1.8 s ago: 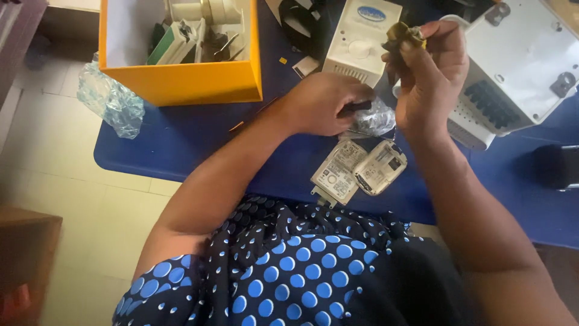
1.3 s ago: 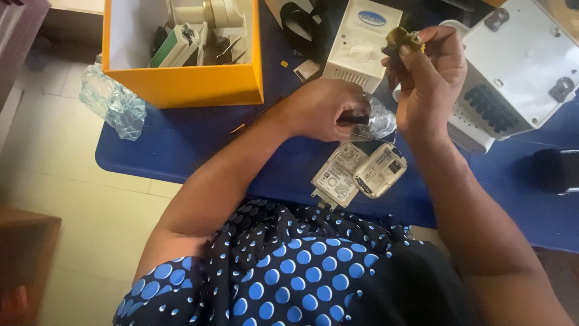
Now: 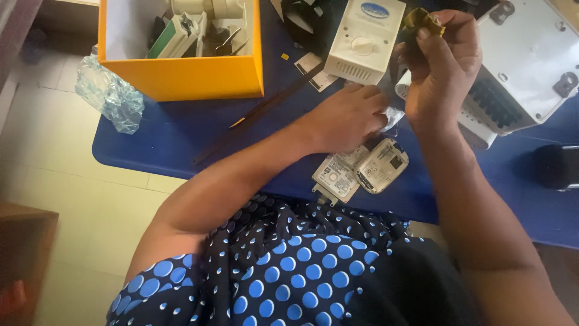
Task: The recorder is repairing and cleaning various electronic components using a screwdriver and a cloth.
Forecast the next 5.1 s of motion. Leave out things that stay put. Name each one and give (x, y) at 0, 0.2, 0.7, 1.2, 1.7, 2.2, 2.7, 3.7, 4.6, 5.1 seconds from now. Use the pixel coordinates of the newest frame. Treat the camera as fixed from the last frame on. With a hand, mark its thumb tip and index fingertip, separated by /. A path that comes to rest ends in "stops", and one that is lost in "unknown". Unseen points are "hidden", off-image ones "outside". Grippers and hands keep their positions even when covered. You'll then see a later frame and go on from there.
dirty yellow-green cloth: (421, 25) (421, 25) (395, 48) (396, 61) (409, 46) (383, 62) (384, 72) (379, 91) (399, 75) (396, 74)
metal L-shaped hex key: hidden hidden (362, 45) (369, 56) (375, 50) (376, 52) (364, 77) (356, 36) (369, 46) (364, 36)
left hand: (371, 133)/(376, 128) (382, 125)/(376, 114) (355, 52)/(349, 50) (366, 68)/(364, 73) (358, 62)/(363, 64) (369, 67)/(364, 68) (352, 43)/(351, 41) (331, 20)/(333, 16) (340, 31)/(347, 22) (330, 24)/(336, 17)
right hand: (428, 33)/(437, 28) (428, 34)/(438, 27) (384, 53)/(392, 27) (386, 54)/(384, 45) (412, 42)/(395, 39) (391, 59)/(361, 42) (397, 45)/(382, 56) (369, 59)/(353, 80) (406, 39)/(374, 63) (407, 36)/(375, 57)

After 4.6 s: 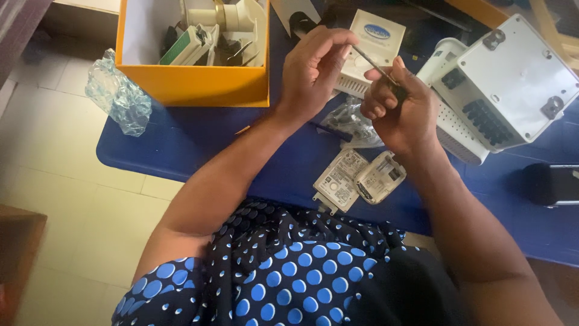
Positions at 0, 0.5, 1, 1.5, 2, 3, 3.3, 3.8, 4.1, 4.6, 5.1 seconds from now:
dirty yellow-green cloth: (398, 91) (396, 90) (398, 87) (400, 87) (404, 90) (387, 96) (388, 97) (392, 96) (396, 93) (388, 101) (389, 102)
metal L-shaped hex key: (372, 62) (367, 54) (372, 58) (378, 66) (378, 65) (369, 69) (368, 68) (374, 70) (376, 71) (371, 74) (371, 74)
left hand: (347, 47)/(353, 40) (337, 41)/(343, 35) (342, 44)/(349, 37) (353, 59)/(359, 49) (353, 56)/(356, 51) (352, 57)/(355, 52) (352, 59)/(356, 54) (355, 59)/(360, 54) (355, 58)/(359, 52) (353, 56)/(358, 51) (353, 53)/(357, 47)
right hand: (406, 58)/(375, 78) (407, 55)/(377, 73) (416, 51)/(387, 76) (413, 54)/(382, 61) (419, 52)/(381, 56) (388, 64)/(361, 69) (387, 65)/(368, 70) (394, 67)/(371, 68) (402, 62)/(372, 68) (383, 75)/(366, 70) (382, 78)/(366, 69)

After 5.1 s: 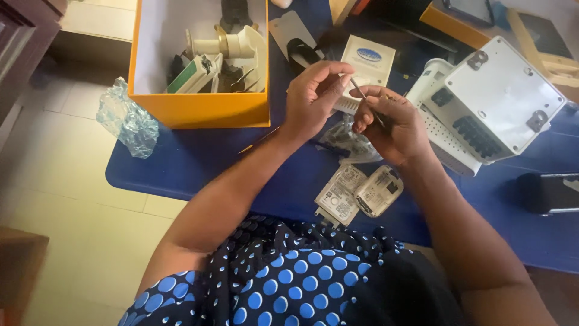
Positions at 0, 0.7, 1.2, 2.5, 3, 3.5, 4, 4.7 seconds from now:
dirty yellow-green cloth: (381, 120) (382, 123) hidden (405, 98) (407, 94) (386, 94) (380, 85) (419, 69)
metal L-shaped hex key: (363, 95) (364, 98) (363, 92) (373, 83) (366, 83) (362, 86) (379, 80) (370, 82)
left hand: (346, 77)/(350, 72) (350, 81)/(356, 74) (360, 97)/(370, 83) (350, 86)/(349, 82) (353, 92)/(354, 87) (353, 93)/(358, 85) stops
right hand: (373, 99)/(359, 91) (371, 99)/(358, 94) (371, 91)/(362, 104) (423, 66)/(392, 75) (442, 69)/(396, 66) (383, 116)/(386, 73) (366, 93)/(374, 82) (416, 72)/(415, 71)

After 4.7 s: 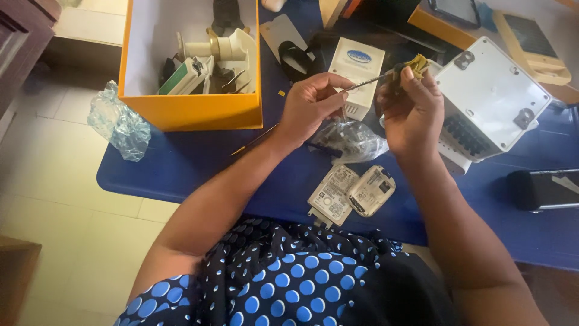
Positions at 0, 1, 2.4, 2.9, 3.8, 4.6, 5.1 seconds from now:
dirty yellow-green cloth: (412, 70) (408, 69) (393, 76) (384, 78) (386, 89) (379, 94) (300, 86)
metal L-shaped hex key: (364, 83) (361, 76) (358, 78) (358, 79) (360, 79) (338, 68) (263, 65)
left hand: (345, 96)/(352, 86) (340, 88)/(347, 81) (339, 86)/(346, 79) (340, 86)/(348, 80) (341, 89)/(348, 77) (301, 73)/(312, 56) (231, 75)/(237, 56)
right hand: (409, 73)/(407, 72) (416, 69)/(409, 56) (390, 80)/(394, 62) (381, 84)/(384, 66) (395, 77)/(391, 76) (384, 83)/(379, 68) (281, 88)/(281, 81)

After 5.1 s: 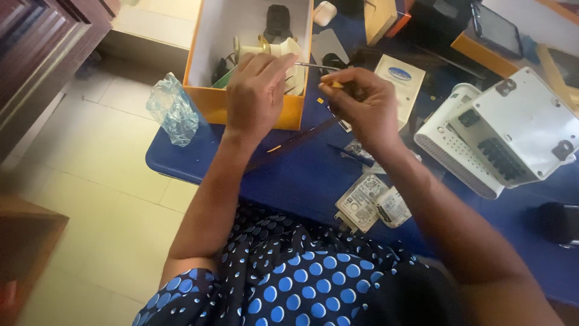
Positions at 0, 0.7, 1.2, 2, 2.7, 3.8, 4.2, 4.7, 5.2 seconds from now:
dirty yellow-green cloth: (344, 89) (375, 103) (419, 96) hidden hidden (383, 113) (415, 96) (376, 96) (376, 98)
metal L-shaped hex key: (313, 65) (288, 66) hidden hidden hidden hidden hidden hidden hidden
cream fan regulator box with blue logo and dial: (393, 91) (393, 91) (393, 91) (393, 86) (390, 86) (381, 87) (378, 87) (382, 91) (388, 94)
left hand: (282, 72)/(291, 55) (277, 69)/(278, 48) (372, 107)/(376, 83) (358, 107)/(368, 79) (356, 90)/(359, 76) (355, 93)/(367, 78) (352, 96)/(367, 75) (358, 106)/(367, 74) (373, 111)/(374, 81)
right hand: (326, 89)/(326, 82) (358, 104)/(357, 97) (402, 92)/(406, 83) (373, 124)/(377, 93) (375, 116)/(382, 97) (384, 125)/(375, 105) (414, 98)/(436, 83) (380, 106)/(384, 105) (378, 107)/(381, 98)

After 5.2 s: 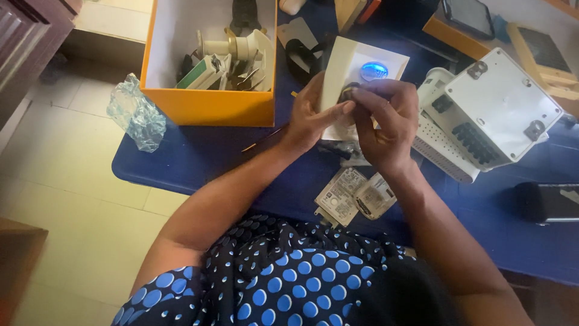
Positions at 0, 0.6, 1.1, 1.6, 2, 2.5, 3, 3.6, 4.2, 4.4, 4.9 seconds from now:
dirty yellow-green cloth: (351, 94) (379, 76) (401, 73) (378, 84) (367, 107) (350, 120) (331, 121) (366, 99) (390, 84) (397, 87) (371, 102)
cream fan regulator box with blue logo and dial: (363, 89) (362, 92) (359, 92) (348, 81) (335, 74) (333, 72) (340, 73) (333, 72) (349, 81) (355, 86) (336, 72)
left hand: (349, 107)/(349, 76) (349, 113)/(346, 72) (350, 111)/(348, 80) (336, 96)/(333, 70) (325, 83)/(324, 63) (323, 81)/(323, 62) (331, 88)/(327, 69) (323, 83)/(320, 59) (327, 91)/(338, 63) (328, 96)/(343, 69) (303, 77)/(318, 69)
right hand: (353, 103)/(356, 93) (381, 86)/(387, 76) (397, 79)/(405, 76) (372, 88)/(379, 83) (351, 106)/(360, 104) (339, 122)/(344, 114) (327, 130)/(329, 120) (357, 102)/(360, 96) (396, 79)/(399, 77) (399, 79)/(401, 73) (377, 102)/(381, 89)

